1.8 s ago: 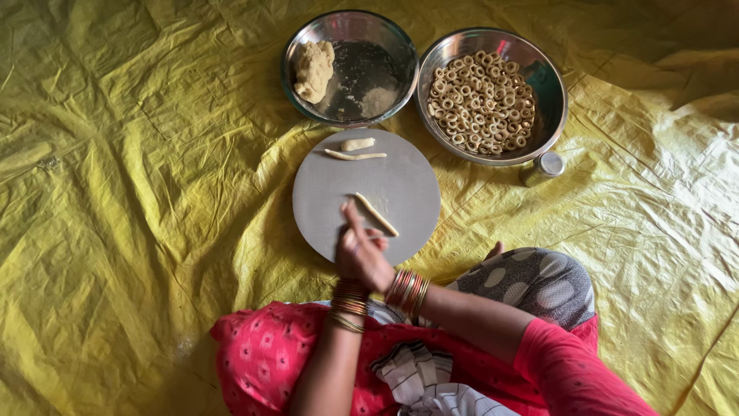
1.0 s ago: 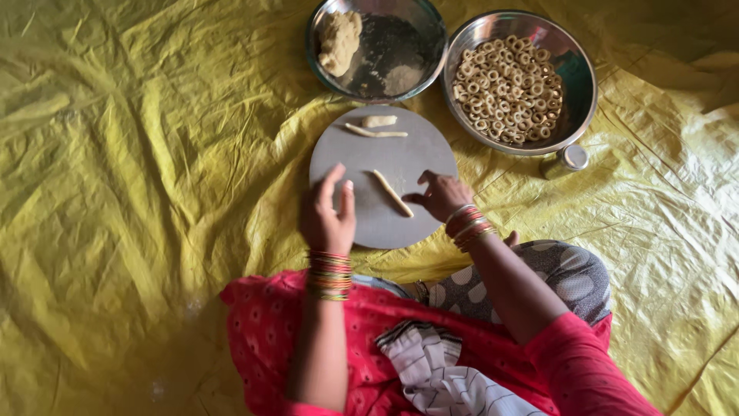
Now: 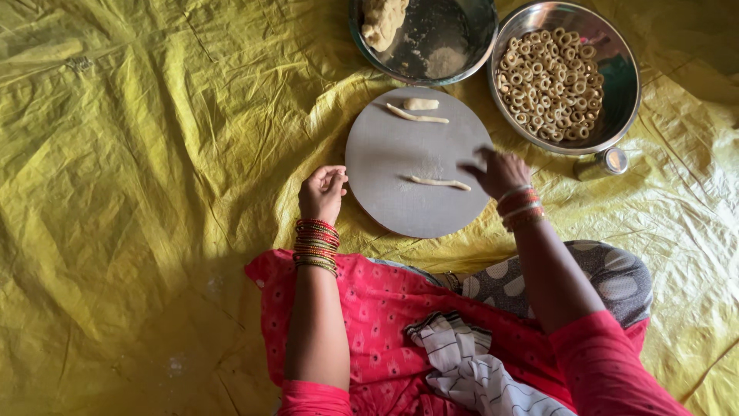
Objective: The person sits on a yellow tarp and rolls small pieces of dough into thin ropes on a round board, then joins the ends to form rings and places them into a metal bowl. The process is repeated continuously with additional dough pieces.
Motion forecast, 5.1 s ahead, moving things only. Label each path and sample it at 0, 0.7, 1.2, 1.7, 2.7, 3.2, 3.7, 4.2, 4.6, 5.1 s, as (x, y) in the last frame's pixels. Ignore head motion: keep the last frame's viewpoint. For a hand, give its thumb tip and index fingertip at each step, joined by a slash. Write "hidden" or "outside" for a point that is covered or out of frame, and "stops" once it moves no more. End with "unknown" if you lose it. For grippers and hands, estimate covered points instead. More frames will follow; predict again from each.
thin dough rope: (440, 183) (439, 212) (441, 195) (436, 177) (439, 187) (438, 168) (438, 180) (434, 202) (437, 181) (441, 165)
right hand: (458, 168)/(474, 151) (378, 226)/(395, 178) (397, 181)/(414, 133) (400, 135)/(427, 96) (410, 180)/(439, 136) (427, 132)/(461, 95) (434, 160)/(464, 117) (422, 207)/(443, 160) (431, 162)/(463, 125) (443, 135)/(477, 106)

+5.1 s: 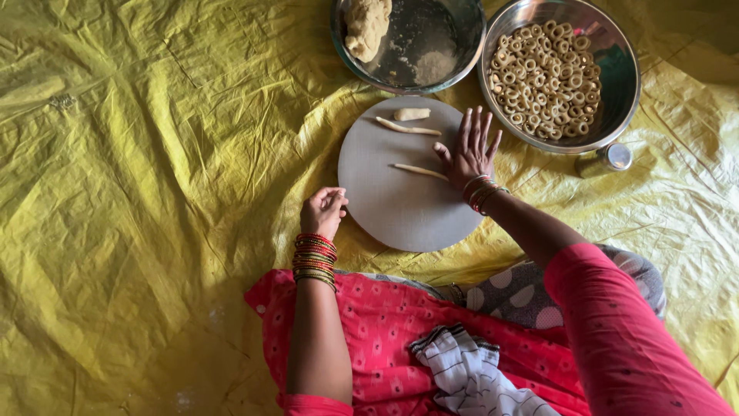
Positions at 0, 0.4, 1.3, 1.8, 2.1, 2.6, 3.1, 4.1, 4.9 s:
thin dough rope: (434, 173) (427, 204) (428, 197) (432, 200) (446, 171) (444, 181) (443, 186) (450, 168) (437, 207)
right hand: (434, 143)/(467, 111) (418, 197)/(443, 154) (415, 227)/(440, 184) (425, 243)/(450, 201) (440, 183)/(475, 153) (442, 196)/(474, 165) (438, 214)/(469, 178) (388, 152)/(424, 113) (371, 189)/(393, 142)

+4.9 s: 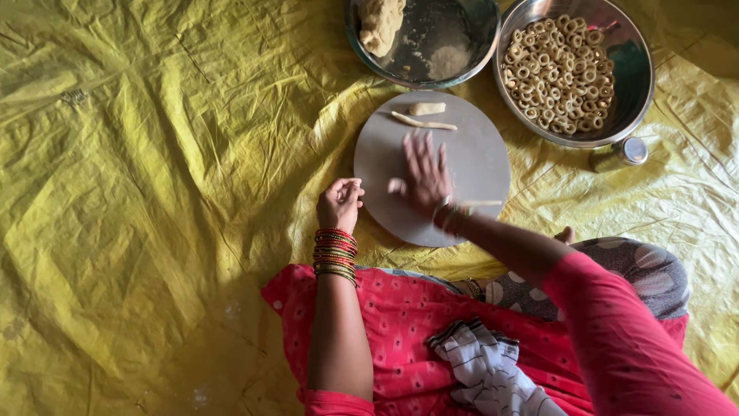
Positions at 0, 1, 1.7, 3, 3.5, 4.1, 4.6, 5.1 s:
thin dough rope: (453, 203) (451, 209) (440, 228) (449, 195) stops
left hand: (356, 182)/(359, 182) (357, 181)/(360, 180) (356, 181)/(359, 181) (416, 193)/(414, 174) (408, 183)/(411, 179) (401, 192)/(404, 188) (366, 197)/(362, 187) (333, 182)/(334, 179)
right hand: (385, 185)/(408, 137) (393, 197)/(399, 149) (371, 254)/(372, 198) (490, 200)/(491, 189) (497, 188)/(493, 184) (496, 190)/(494, 188) (506, 150)/(524, 129) (404, 153)/(425, 110)

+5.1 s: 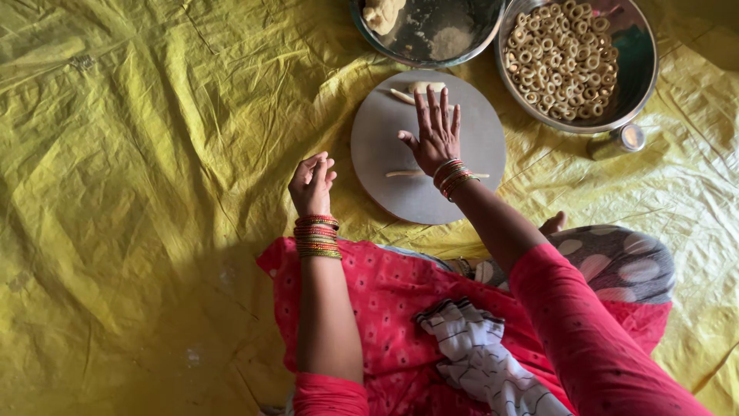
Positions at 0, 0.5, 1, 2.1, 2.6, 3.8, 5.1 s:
thin dough rope: (436, 174) (434, 178) (431, 189) (432, 198) (427, 164) (429, 184) (435, 168)
left hand: (323, 157)/(324, 155) (335, 148)/(340, 147) (336, 148)/(340, 147) (337, 150)/(342, 150) (336, 150)/(340, 151) (339, 152)/(345, 152) (343, 154)/(346, 155)
right hand: (396, 133)/(419, 90) (388, 150)/(412, 107) (384, 171)/(405, 130) (375, 201)/(391, 152) (387, 108)/(421, 64) (372, 221)/(392, 172) (364, 172)/(397, 132)

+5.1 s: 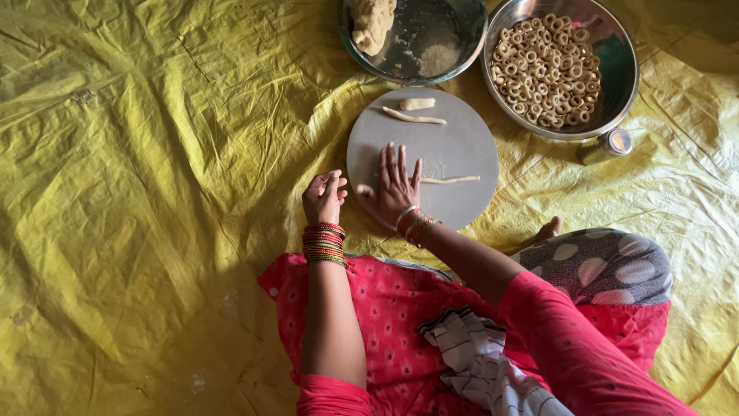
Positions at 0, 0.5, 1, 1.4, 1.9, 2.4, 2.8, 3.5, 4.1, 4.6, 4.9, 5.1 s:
thin dough rope: (426, 180) (425, 185) (424, 209) (427, 188) (427, 192) (425, 201) (424, 208) (424, 199) (427, 200) (428, 179) (427, 199) (427, 187)
right hand: (357, 190)/(386, 148) (359, 199)/(386, 157) (377, 236)/(398, 185) (378, 202)/(405, 161) (378, 199)/(406, 160) (377, 218)/(403, 178) (380, 232)/(406, 194) (384, 229)/(412, 194) (407, 213)/(439, 183) (393, 189)/(423, 155) (392, 233)/(420, 195) (392, 208)/(422, 173)

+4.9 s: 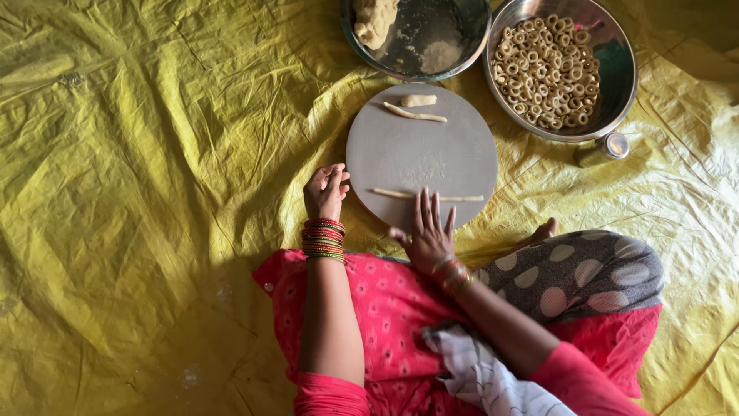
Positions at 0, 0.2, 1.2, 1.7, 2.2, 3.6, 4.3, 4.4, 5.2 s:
thin dough rope: (427, 196) (427, 185) (429, 188) (429, 175) (429, 199) (430, 177) (432, 174) (432, 182) (433, 193)
right hand: (390, 230)/(420, 192) (392, 205)/(422, 170) (376, 207)/(407, 170) (373, 181)/(404, 146) (375, 225)/(400, 183) (386, 194)/(415, 159) (386, 188)/(417, 154) (386, 201)/(416, 166) (399, 219)/(431, 186)

